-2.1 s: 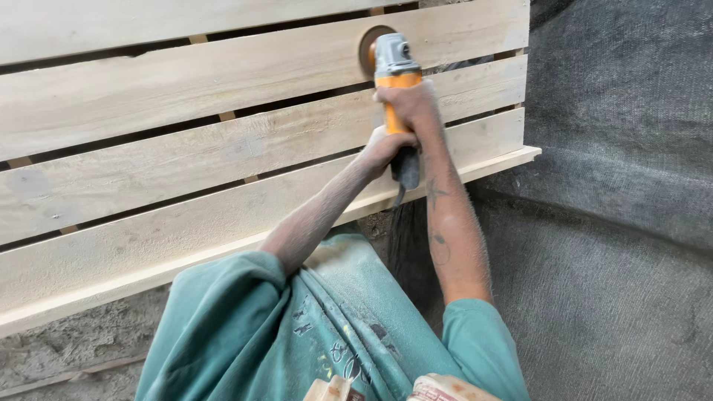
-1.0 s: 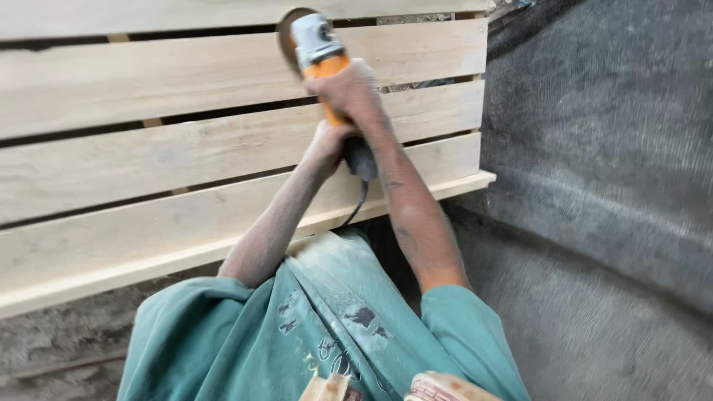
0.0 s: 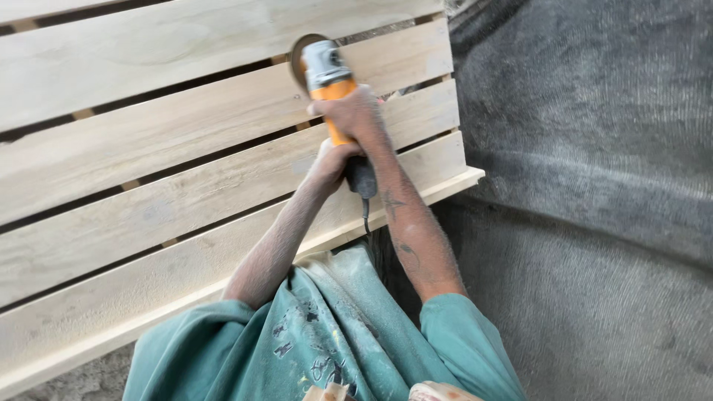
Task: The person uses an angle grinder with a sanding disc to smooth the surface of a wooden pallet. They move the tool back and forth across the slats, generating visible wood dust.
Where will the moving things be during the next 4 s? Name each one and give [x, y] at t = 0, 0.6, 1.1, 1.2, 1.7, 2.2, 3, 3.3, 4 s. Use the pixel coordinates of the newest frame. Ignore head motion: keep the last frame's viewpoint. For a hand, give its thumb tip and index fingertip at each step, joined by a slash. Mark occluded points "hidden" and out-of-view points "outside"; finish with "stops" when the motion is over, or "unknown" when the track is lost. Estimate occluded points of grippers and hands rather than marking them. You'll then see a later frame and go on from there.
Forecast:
orange and silver angle grinder: [334, 95] [360, 81] [360, 80] [352, 82] [339, 75] [329, 72] [340, 78] [369, 87] [345, 86]
left hand: [361, 150]/[363, 140] [378, 144]/[380, 131] [370, 150]/[373, 138] [365, 147]/[369, 126] [365, 140]/[372, 120] [354, 139]/[358, 123] [360, 147]/[366, 133] [385, 153]/[389, 141] [364, 148]/[365, 135]
right hand: [318, 110]/[343, 108] [340, 89]/[357, 91] [337, 87]/[354, 92] [329, 80]/[378, 73] [326, 79]/[366, 76] [310, 82]/[349, 85] [318, 89]/[354, 89] [344, 89]/[355, 89] [320, 89]/[342, 90]

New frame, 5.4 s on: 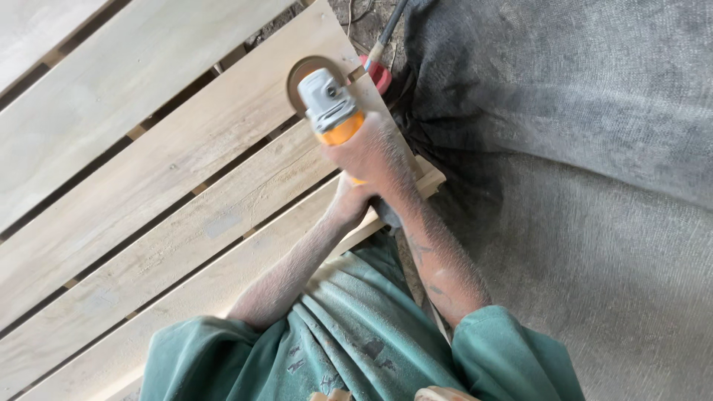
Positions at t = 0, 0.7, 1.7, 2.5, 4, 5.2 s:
orange and silver angle grinder: [342, 130] [364, 121] [376, 106] [363, 115] [344, 95] [233, 172]
left hand: [387, 185]/[383, 162] [402, 186]/[401, 163] [420, 160]/[417, 138] [412, 162]/[406, 142] [397, 142]/[394, 128] [298, 187]/[291, 173]
right hand: [322, 147]/[346, 132] [341, 141]/[363, 129] [353, 127]/[372, 111] [334, 142]/[351, 125] [323, 122]/[339, 107] [223, 197]/[234, 176]

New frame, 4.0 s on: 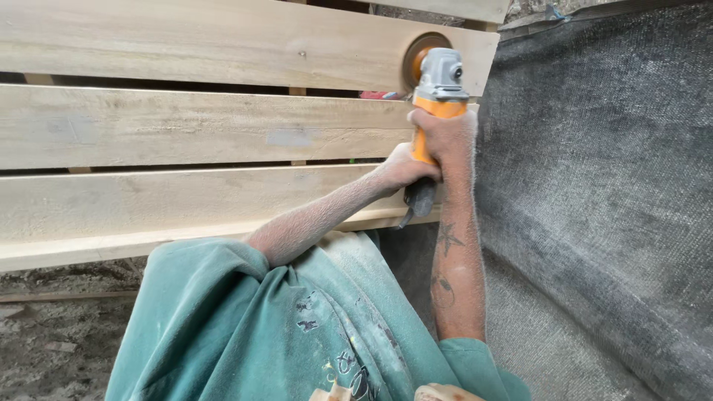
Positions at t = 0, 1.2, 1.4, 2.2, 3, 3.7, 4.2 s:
orange and silver angle grinder: [439, 110] [293, 73] [348, 73] [405, 73] [419, 77] [413, 73] [518, 91]
left hand: [439, 176]/[440, 164] [334, 140]/[333, 122] [372, 144]/[373, 128] [411, 149]/[411, 137] [418, 147]/[420, 138] [425, 145]/[423, 132] [499, 154]/[495, 150]
right hand: [414, 114]/[427, 114] [272, 87]/[294, 78] [323, 79]/[342, 77] [379, 78]/[391, 79] [398, 81]/[408, 80] [392, 86]/[410, 79] [497, 91]/[497, 95]

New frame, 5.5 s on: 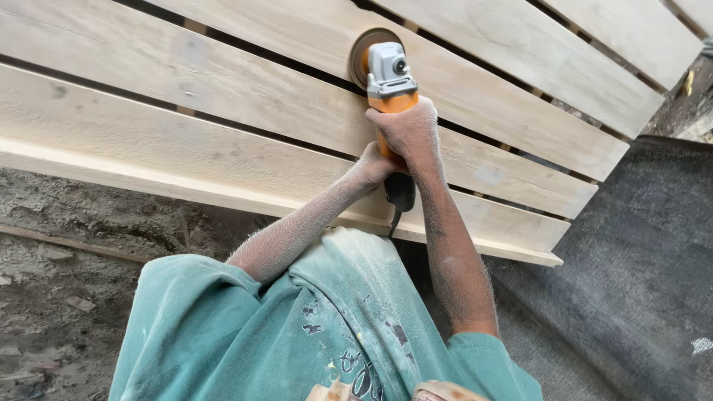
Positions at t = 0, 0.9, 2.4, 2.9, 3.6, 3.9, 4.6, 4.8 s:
orange and silver angle grinder: [393, 105] [357, 111] [437, 167] [414, 155] [409, 159] [383, 154] [480, 187] [446, 164]
left hand: [414, 170]/[410, 156] [374, 176]/[375, 145] [450, 177]/[425, 187] [418, 162]/[415, 122] [404, 164]/[408, 123] [372, 157]/[378, 119] [486, 185]/[497, 152] [439, 163]/[454, 134]
right hand: [371, 115]/[388, 110] [339, 122]/[360, 110] [421, 168]/[428, 168] [389, 154]/[399, 157] [389, 157]/[403, 158] [361, 157]/[385, 158] [461, 176]/[471, 187] [427, 157]/[441, 161]

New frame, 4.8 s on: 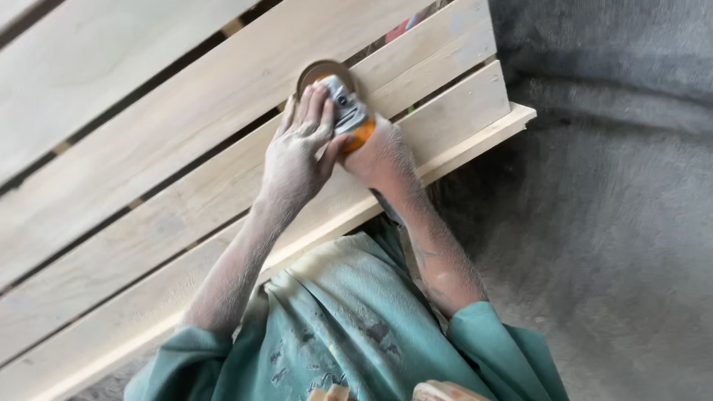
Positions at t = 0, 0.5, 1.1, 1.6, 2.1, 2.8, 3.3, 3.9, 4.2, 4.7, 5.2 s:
orange and silver angle grinder: [358, 134] [330, 120] [310, 106] [292, 121] [308, 111] [334, 123] [333, 127] [331, 125] [315, 132] [316, 140] [329, 129]
left hand: [348, 143]/[331, 106] [314, 125]/[305, 84] [286, 118]/[278, 75] [285, 119]/[277, 78] [289, 113]/[282, 74] [319, 125]/[312, 81] [322, 129]/[313, 84] [318, 130]/[311, 84] [306, 137]/[296, 90] [305, 141]/[299, 93] [309, 136]/[304, 90]
right hand: [331, 153]/[358, 130] [302, 139]/[334, 122] [278, 130]/[323, 121] [271, 129]/[317, 120] [275, 127]/[317, 120] [298, 134]/[333, 127] [304, 138]/[335, 135] [303, 139]/[330, 131] [287, 151]/[329, 144] [289, 152]/[329, 150] [293, 147]/[329, 139]

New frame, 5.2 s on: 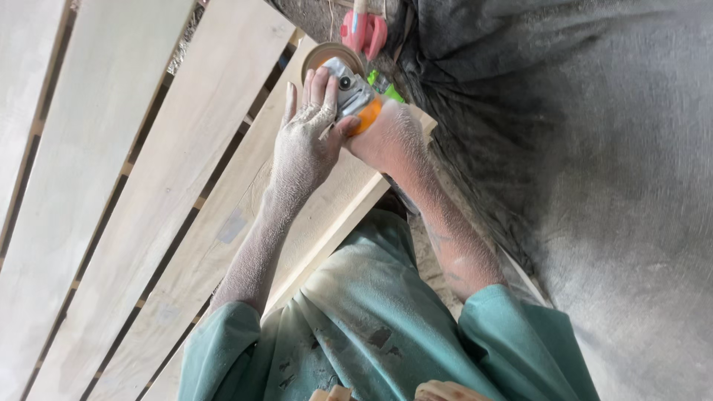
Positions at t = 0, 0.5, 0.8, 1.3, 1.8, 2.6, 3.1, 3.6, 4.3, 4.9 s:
orange and silver angle grinder: [363, 113] [359, 123] [347, 139] [343, 155] [388, 164] [439, 106] [430, 113] [414, 151] [391, 162] [396, 163]
left hand: [347, 127]/[327, 84] [347, 131]/[327, 89] [338, 148]/[318, 104] [335, 169]/[295, 144] [398, 174]/[396, 171] [446, 114]/[446, 127] [435, 121]/[437, 135] [420, 167]/[418, 176] [392, 172]/[396, 170] [398, 166]/[400, 165]
right hand: [336, 144]/[366, 123] [332, 149]/[363, 127] [327, 162]/[362, 150] [325, 175]/[361, 147] [374, 186]/[388, 157] [421, 128]/[433, 110] [415, 136]/[425, 114] [401, 166]/[408, 149] [377, 187]/[407, 169] [382, 179]/[406, 164]

